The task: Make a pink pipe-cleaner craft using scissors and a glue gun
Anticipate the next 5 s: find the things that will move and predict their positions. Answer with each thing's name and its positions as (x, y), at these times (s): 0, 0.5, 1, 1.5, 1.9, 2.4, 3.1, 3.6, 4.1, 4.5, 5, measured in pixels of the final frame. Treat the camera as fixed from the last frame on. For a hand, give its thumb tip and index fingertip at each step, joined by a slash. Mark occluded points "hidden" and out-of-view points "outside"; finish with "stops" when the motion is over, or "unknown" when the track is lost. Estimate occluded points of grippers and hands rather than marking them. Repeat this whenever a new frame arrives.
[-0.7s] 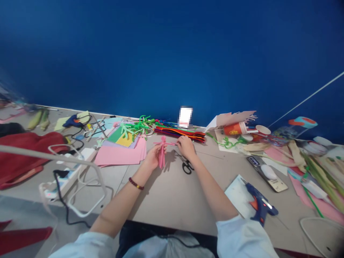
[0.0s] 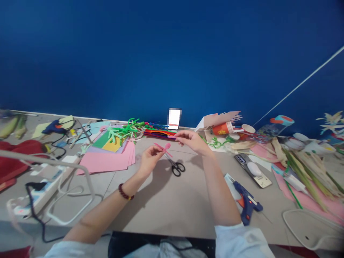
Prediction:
pink pipe-cleaner figure: (164, 150) (167, 150) (169, 152) (167, 152) (165, 152) (169, 151) (176, 155) (178, 164) stops
short pink pipe-cleaner piece: (171, 139) (173, 143) (167, 148) (170, 147) (164, 141) (169, 139) (177, 150) hidden hidden hidden hidden
left hand: (166, 152)/(162, 151) (167, 150)/(166, 148) (170, 154)/(168, 151) (169, 154)/(167, 151) (168, 152)/(167, 150) (166, 153)/(167, 150) (171, 154)/(172, 153) (173, 163)/(174, 163) stops
right hand: (177, 138)/(175, 137) (175, 143)/(173, 144) (178, 147)/(172, 150) (171, 144)/(165, 135) (164, 148)/(165, 148) (167, 145)/(168, 146) (174, 149)/(175, 151) (177, 159)/(178, 159) (177, 161)/(179, 162) (178, 159)/(177, 161) (178, 157)/(177, 160)

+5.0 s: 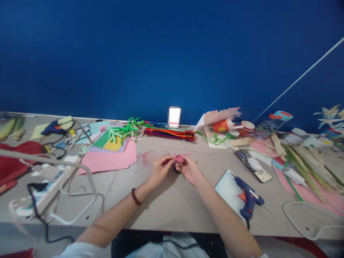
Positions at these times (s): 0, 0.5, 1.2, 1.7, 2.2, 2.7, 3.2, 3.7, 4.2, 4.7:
pink pipe-cleaner figure: (178, 160) (174, 158) (175, 158) (175, 159) (175, 160) (175, 161) (171, 161) stops
right hand: (179, 155)/(178, 158) (175, 158)/(178, 155) stops

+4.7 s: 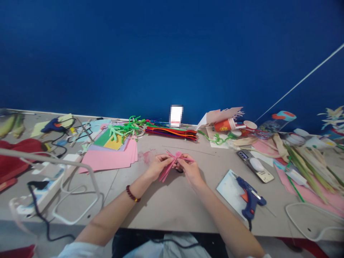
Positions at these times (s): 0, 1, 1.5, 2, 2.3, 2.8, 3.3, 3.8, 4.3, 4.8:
pink pipe-cleaner figure: (173, 162) (176, 158) (175, 156) (175, 158) (175, 159) (177, 164) (179, 167) (178, 164) (184, 172) (179, 162)
left hand: (174, 159)/(174, 160) (174, 159)/(175, 159) (171, 158)/(172, 157) (171, 158)/(173, 159) (172, 161)/(174, 161) (177, 164)/(178, 165) (178, 167)/(181, 168) (177, 167)/(181, 168) (182, 172)/(184, 173) (176, 162)/(176, 161)
right hand: (178, 158)/(179, 159) (177, 159)/(179, 162) (178, 161)/(175, 158) (178, 162)/(172, 161) (179, 162)/(172, 161) (178, 160)/(178, 162) (178, 161)/(178, 162) (177, 161)/(177, 160) (182, 161)/(179, 163) (180, 163)/(179, 167)

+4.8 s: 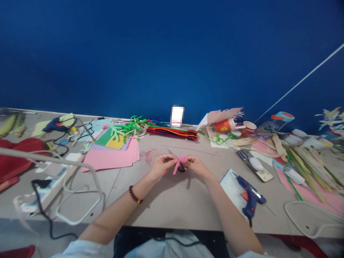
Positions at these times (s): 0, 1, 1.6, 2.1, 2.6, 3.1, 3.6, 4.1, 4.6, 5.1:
pink pipe-cleaner figure: (180, 161) (178, 159) (179, 158) (177, 159) (178, 159) (172, 163) (175, 157) (172, 163) (169, 160) (170, 161)
left hand: (178, 161)/(177, 160) (176, 159)/(175, 157) (176, 159)/(176, 156) (178, 158)/(176, 162) (179, 159)/(176, 163) (176, 162)/(176, 163) (178, 157)/(178, 162) (177, 157)/(176, 165) (173, 154)/(171, 160) (169, 151)/(171, 154)
right hand: (182, 161)/(180, 166) (179, 160)/(179, 164) (179, 158)/(178, 162) (178, 159)/(180, 166) (178, 159)/(182, 169) (181, 158)/(180, 160) (181, 158)/(179, 159) (181, 155)/(181, 157) (174, 163)/(174, 168) (180, 158)/(177, 158)

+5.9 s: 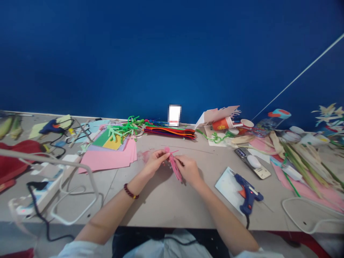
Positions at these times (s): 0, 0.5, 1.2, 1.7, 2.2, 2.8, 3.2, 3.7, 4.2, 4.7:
left hand: (170, 154)/(169, 157) (172, 158)/(174, 158) (171, 156)/(170, 156) (172, 156)/(172, 158) (173, 157)/(171, 158) (171, 154)/(169, 156) (170, 157)/(169, 158) (174, 162)/(173, 160) (171, 156)/(171, 156) (173, 157)/(174, 158)

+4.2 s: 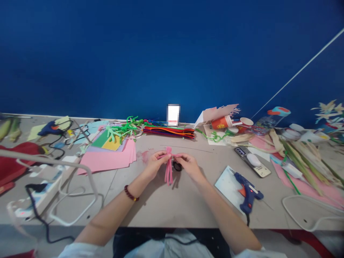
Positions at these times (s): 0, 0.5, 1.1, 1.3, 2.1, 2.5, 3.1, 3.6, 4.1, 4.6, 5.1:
pink pipe-cleaner figure: (169, 162) (174, 163) (167, 161) (167, 162) (167, 160) (171, 158) (168, 161) (167, 161) (167, 160) (168, 155) (165, 162)

